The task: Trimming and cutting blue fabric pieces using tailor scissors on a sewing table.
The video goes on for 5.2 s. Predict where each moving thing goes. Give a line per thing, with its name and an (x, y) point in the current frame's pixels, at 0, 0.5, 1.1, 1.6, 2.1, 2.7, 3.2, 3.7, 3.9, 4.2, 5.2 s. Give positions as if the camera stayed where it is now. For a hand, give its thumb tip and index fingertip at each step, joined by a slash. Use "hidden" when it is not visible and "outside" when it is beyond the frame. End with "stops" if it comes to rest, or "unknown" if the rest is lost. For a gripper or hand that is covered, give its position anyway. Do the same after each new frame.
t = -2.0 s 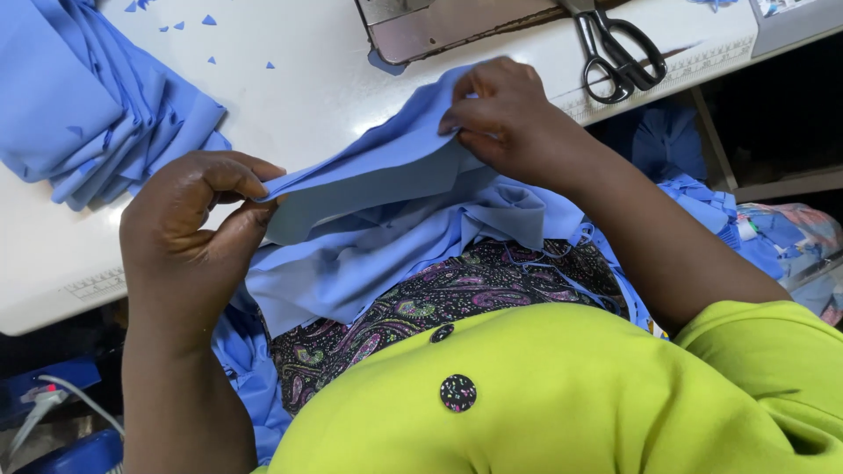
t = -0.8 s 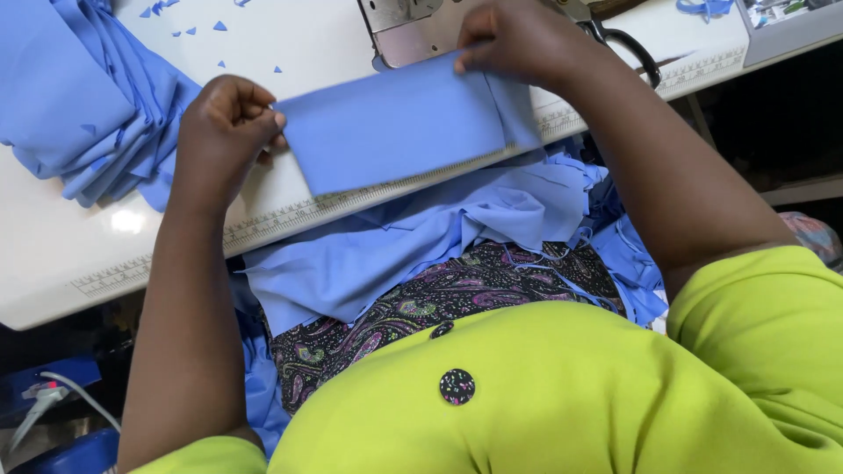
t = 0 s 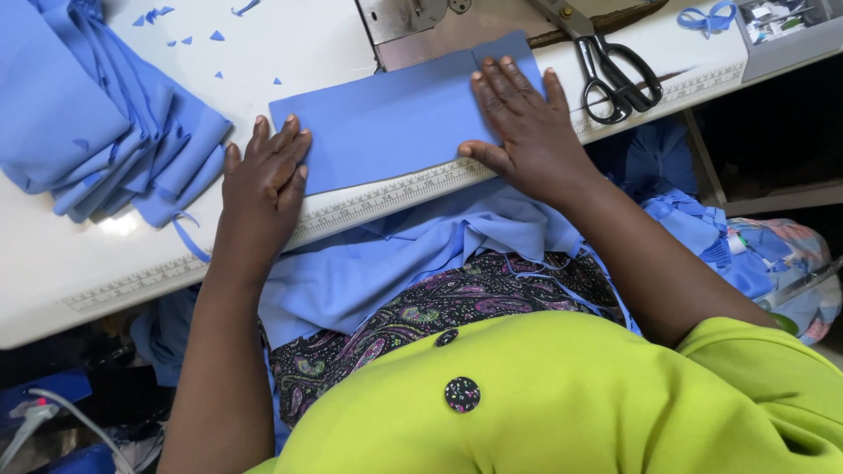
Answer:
black-handled tailor scissors: (593, 46) (593, 46) (593, 46) (593, 46) (593, 46) (596, 56) (589, 169) (490, 176) (495, 180) (486, 174) (654, 193)
blue fabric strip: (395, 122) (398, 132) (391, 148) (398, 144) (377, 137) (373, 145) (363, 138) (349, 138) (350, 138) (346, 139) (353, 174)
small blue fabric offcut: hidden hidden hidden hidden hidden hidden hidden (411, 92) (411, 92) (411, 92) (735, 103)
left hand: (301, 169)/(308, 135) (297, 185)/(306, 165) (291, 210)/(295, 194) (296, 211)/(299, 192) (455, 163)/(464, 162) (421, 192)/(435, 155) (411, 182)/(424, 157) (409, 169)/(415, 159) (410, 172)/(417, 158) (410, 173)/(414, 159) (418, 164)/(422, 155)
right hand: (463, 150)/(475, 75) (467, 198)/(474, 109) (470, 209)/(466, 122) (489, 196)/(494, 112) (493, 190)/(494, 114) (609, 100)/(609, 68) (614, 232)/(633, 222) (510, 256)/(553, 220) (516, 241)/(559, 231) (507, 253)/(551, 219) (620, 195)/(593, 232)

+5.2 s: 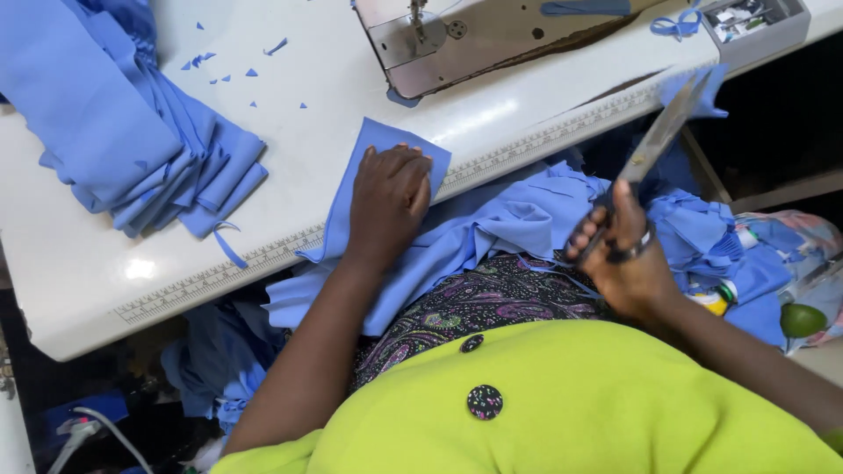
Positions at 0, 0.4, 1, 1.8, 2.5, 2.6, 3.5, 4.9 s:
black-handled tailor scissors: (635, 171) (587, 193) (580, 197) (566, 195) (521, 179) (522, 183) (480, 165) (398, 130)
blue fabric strip: (369, 184) (393, 203) (379, 179) (358, 143) (354, 147) (352, 148) (364, 158) (353, 158)
left hand: (426, 172)/(429, 164) (413, 151)/(413, 144) unknown
right hand: (609, 182)/(590, 220) (576, 255)/(578, 263) (571, 262)/(579, 267) (590, 247)/(614, 255) (534, 237)/(583, 217) (535, 238)/(585, 221) (494, 218)/(540, 200) (410, 182)/(456, 161)

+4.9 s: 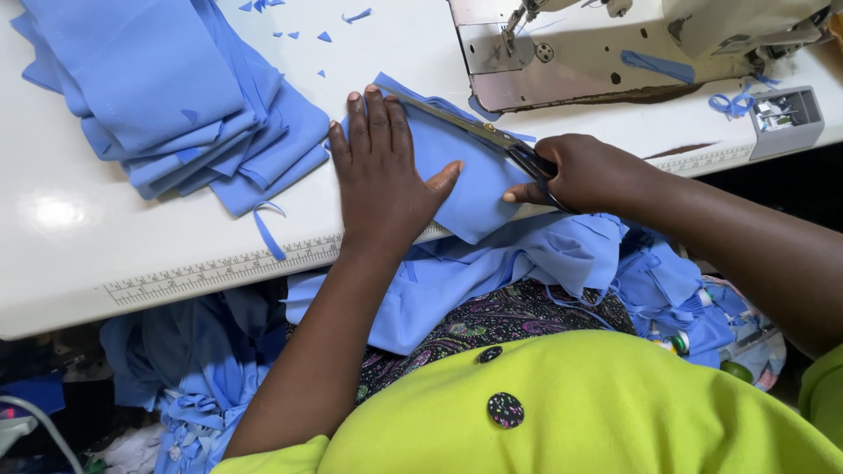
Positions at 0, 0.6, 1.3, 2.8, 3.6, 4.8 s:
black-handled tailor scissors: (498, 140) (479, 132) (652, 205) (543, 260) (601, 195) (641, 122)
blue fabric strip: (441, 158) (436, 155) (435, 155) (396, 263) (225, 106) (145, 67)
thin blue fabric trimming: (468, 116) (468, 116) (699, 155) hidden hidden hidden
left hand: (460, 164)/(390, 95) (461, 165)/(390, 96) (481, 162)/(409, 99) (527, 289)/(523, 275) (343, 162)/(324, 119) (499, 346)/(488, 331)
right hand: (501, 198)/(554, 186) (488, 196)/(538, 184) (660, 229)/(646, 264) (597, 338)/(637, 321) (632, 271)/(630, 269) (517, 334)/(503, 309)

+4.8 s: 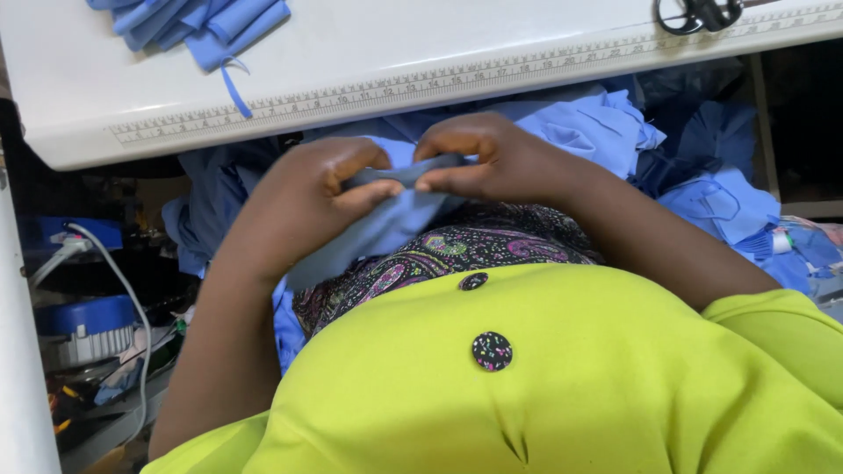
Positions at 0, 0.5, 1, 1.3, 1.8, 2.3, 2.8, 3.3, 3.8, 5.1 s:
blue fabric strip: (389, 204) (383, 99) (380, 79) (317, 55) (299, 39) (461, 4) (442, 14) (441, 30) (438, 50) (480, 79)
left hand: (390, 189)/(388, 180) (128, 64)/(131, 60) (61, 92)/(46, 60) (2, 45)/outside outside outside outside (346, 21)/(359, 0) (322, 61)/(313, 42) (335, 45)/(331, 22)
right hand: (425, 190)/(419, 167) (593, 139)/(600, 125) (721, 33)/(729, 18) outside (468, 69)/outside outside outside (497, 4)/outside (571, 47)/(556, 28) (565, 36)/(574, 20)

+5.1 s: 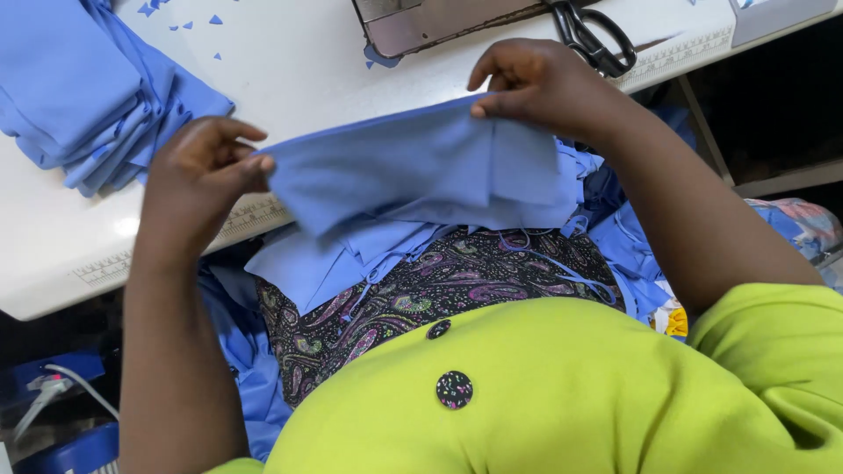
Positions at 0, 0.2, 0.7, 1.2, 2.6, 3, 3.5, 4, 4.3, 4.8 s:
black-handled tailor scissors: (582, 29) (582, 29) (582, 29) (582, 29) (582, 29) (582, 29) (582, 29) (582, 29) (575, 38) (588, 134)
blue fabric strip: (408, 165) (400, 137) (377, 113) (372, 109) (381, 119) (380, 112) (411, 95) (369, 105) (367, 120) (357, 114)
left hand: (268, 164)/(260, 145) (270, 123)/(269, 111) (271, 131)/(268, 114) (287, 164)/(281, 149) (289, 185)/(275, 154) (291, 183)/(277, 153) (415, 137)/(410, 128) (431, 135)/(456, 120) (411, 156)/(424, 121) (402, 154)/(417, 121)
right hand: (476, 114)/(481, 99) (457, 80)/(455, 85) (437, 124)/(436, 69) (448, 127)/(462, 58) (471, 133)/(459, 115) (475, 128)/(468, 114) (480, 128)/(472, 113) (487, 124)/(481, 106) (589, 66)/(594, 27) (605, 194)/(629, 193)

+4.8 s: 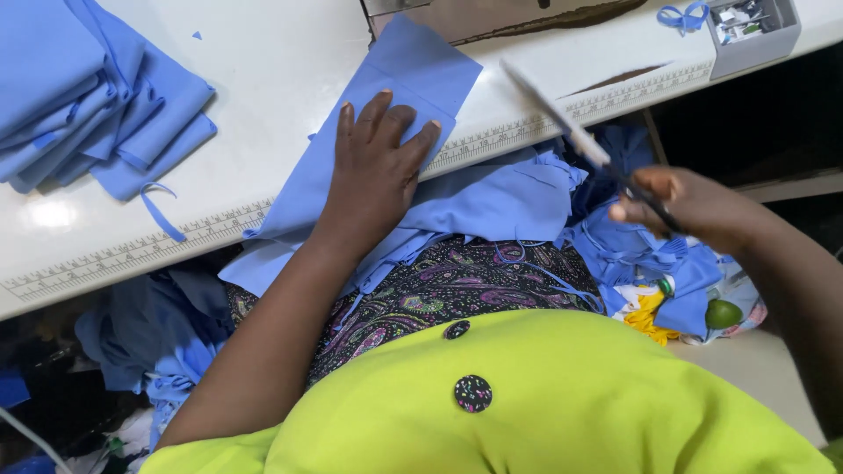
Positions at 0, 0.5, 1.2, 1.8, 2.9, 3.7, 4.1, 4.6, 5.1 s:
black-handled tailor scissors: (595, 155) (510, 170) (489, 148) (474, 142) (535, 145) (531, 164) (539, 169) (548, 168) (541, 181)
blue fabric strip: (369, 118) (334, 141) (331, 151) (333, 148) (377, 139) (374, 151) (318, 122) outside (344, 106)
left hand: (413, 164)/(433, 132) (422, 153)/(419, 142) (418, 154)/(416, 135) (418, 154)/(419, 134) (353, 96)/(355, 101) (367, 95)/(349, 91) (282, 24)/(266, 31) (337, 29)/(324, 11) (377, 140)/(343, 84)
right hand: (611, 215)/(630, 214) (512, 253)/(553, 218) (485, 223)/(530, 198) (480, 197)/(521, 203) (522, 200)/(538, 222) (519, 213)/(543, 230) (530, 230)/(550, 246) (540, 230)/(551, 250) (552, 244)/(568, 250)

